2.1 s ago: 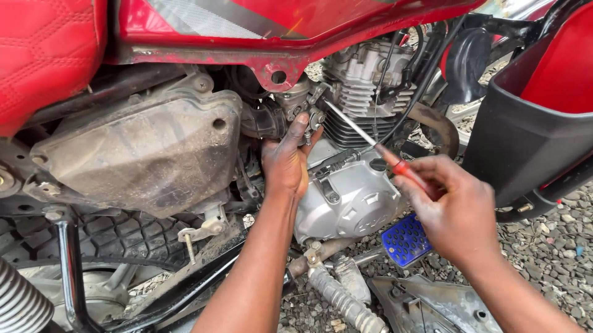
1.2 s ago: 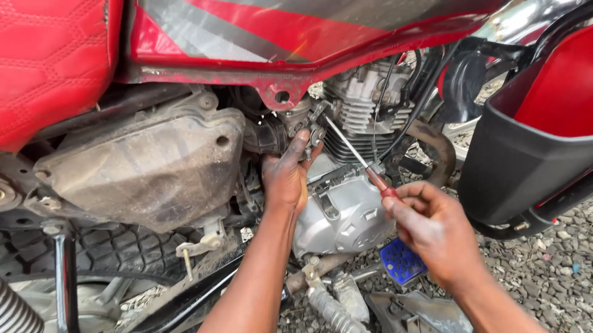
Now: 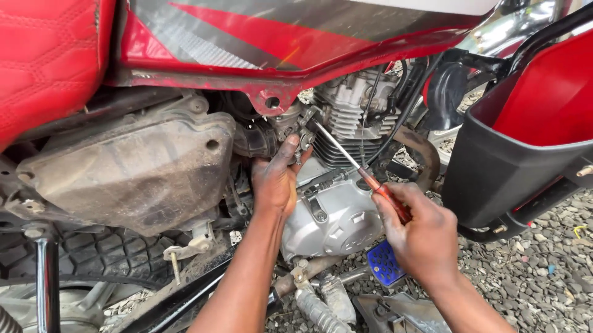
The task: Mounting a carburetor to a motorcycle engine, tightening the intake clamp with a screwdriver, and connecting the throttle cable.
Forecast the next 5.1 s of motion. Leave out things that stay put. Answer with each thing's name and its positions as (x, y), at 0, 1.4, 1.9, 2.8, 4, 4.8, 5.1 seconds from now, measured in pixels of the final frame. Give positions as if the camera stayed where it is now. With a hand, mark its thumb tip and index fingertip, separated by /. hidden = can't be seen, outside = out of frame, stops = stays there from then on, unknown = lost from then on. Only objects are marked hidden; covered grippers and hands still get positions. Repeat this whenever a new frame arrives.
right hand: (377, 200)/(381, 193) (363, 212)/(368, 209) (388, 199)/(392, 194) (381, 201)/(387, 193) (381, 200)/(375, 191) (378, 210)/(380, 187) (383, 204)/(381, 187)

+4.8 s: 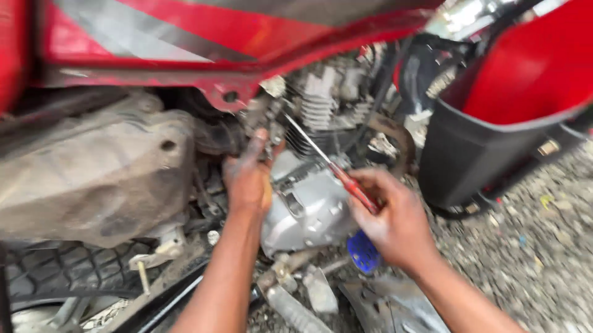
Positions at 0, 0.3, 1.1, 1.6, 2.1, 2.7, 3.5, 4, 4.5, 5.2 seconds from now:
red-handled screwdriver: (334, 168) (337, 166) (347, 165) (341, 160) (337, 163) (331, 167) (336, 157) stops
left hand: (263, 131)/(251, 123) (266, 132)/(249, 124) (272, 132)/(257, 129) (267, 132)/(250, 124) (268, 131)/(251, 123) (265, 134)/(250, 126) (264, 138)/(259, 128) (264, 138)/(263, 131) (263, 137)/(259, 129) (263, 137)/(258, 126)
right hand: (347, 201)/(348, 177) (352, 194)/(348, 178) (366, 189)/(358, 172) (362, 188)/(357, 173) (355, 197)/(359, 173) (352, 199)/(350, 173) (360, 194)/(360, 169) (354, 197)/(350, 174) (357, 190)/(353, 170) (359, 188)/(353, 166)

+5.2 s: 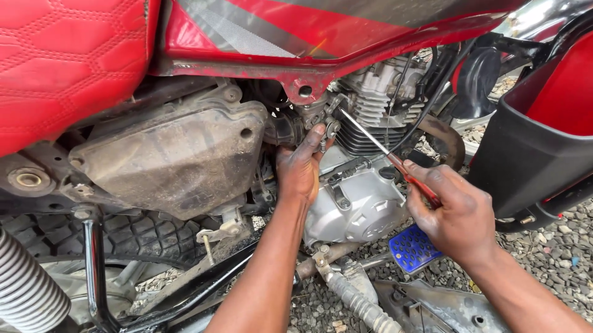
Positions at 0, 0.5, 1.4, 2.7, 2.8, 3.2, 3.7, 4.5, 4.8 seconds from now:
red-handled screwdriver: (391, 157) (390, 158) (394, 155) (392, 159) (395, 157) (393, 156) (392, 158) (392, 154) (447, 171)
right hand: (414, 187)/(410, 164) (411, 193)/(411, 168) (421, 186)/(417, 163) (411, 188)/(413, 168) (411, 186)/(409, 169) (417, 180)/(408, 163) (413, 179)/(407, 164) (411, 180)/(400, 165) (466, 205)/(454, 201)

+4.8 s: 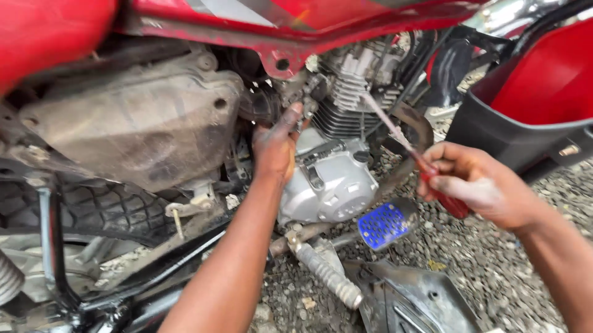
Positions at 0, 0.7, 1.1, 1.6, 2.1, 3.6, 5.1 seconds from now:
thin throttle cable: (369, 88) (369, 88) (364, 92) (369, 95) (370, 90) (336, 71) (338, 67)
left hand: (298, 107)/(293, 98) (295, 113)/(259, 127) (297, 149)/(265, 134) (345, 155)/(340, 137) (359, 135)/(357, 127) (315, 116)/(316, 111) (334, 110)/(320, 93)
right hand: (429, 185)/(418, 182) (461, 283)/(461, 293) (358, 136)/(369, 127) (359, 109)/(365, 110) (363, 98)/(362, 101) (342, 62)/(340, 64) (341, 51)/(344, 53)

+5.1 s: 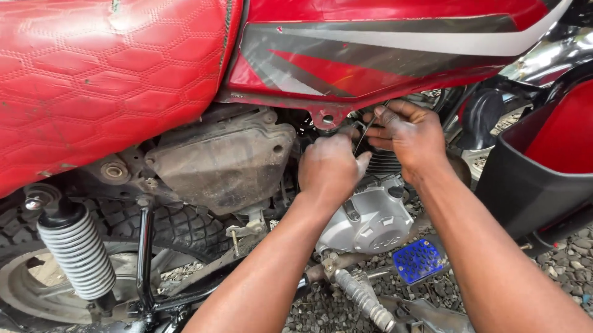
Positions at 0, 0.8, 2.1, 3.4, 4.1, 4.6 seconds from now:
thin throttle cable: (372, 121) (367, 125) (355, 143) (363, 130) (369, 121) (370, 122)
left hand: (368, 154)/(357, 140) (355, 158)/(355, 142) (343, 175)/(340, 152) (348, 156)/(358, 135) (361, 144)/(357, 138) (362, 138)/(358, 138)
right hand: (374, 108)/(377, 109) (371, 110)/(373, 115) (345, 169)/(349, 166) (361, 136)/(361, 134) (376, 109)/(376, 115) (373, 112)/(375, 116)

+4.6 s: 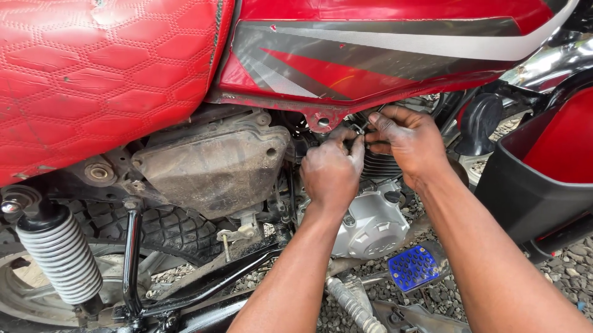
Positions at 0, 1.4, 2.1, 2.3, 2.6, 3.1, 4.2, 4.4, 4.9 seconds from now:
right hand: (369, 115)/(371, 119) (366, 112)/(369, 122) (366, 118)/(368, 122) (362, 115)/(368, 120) (364, 118)/(371, 126) (365, 121)/(366, 126) (377, 136)/(374, 130) stops

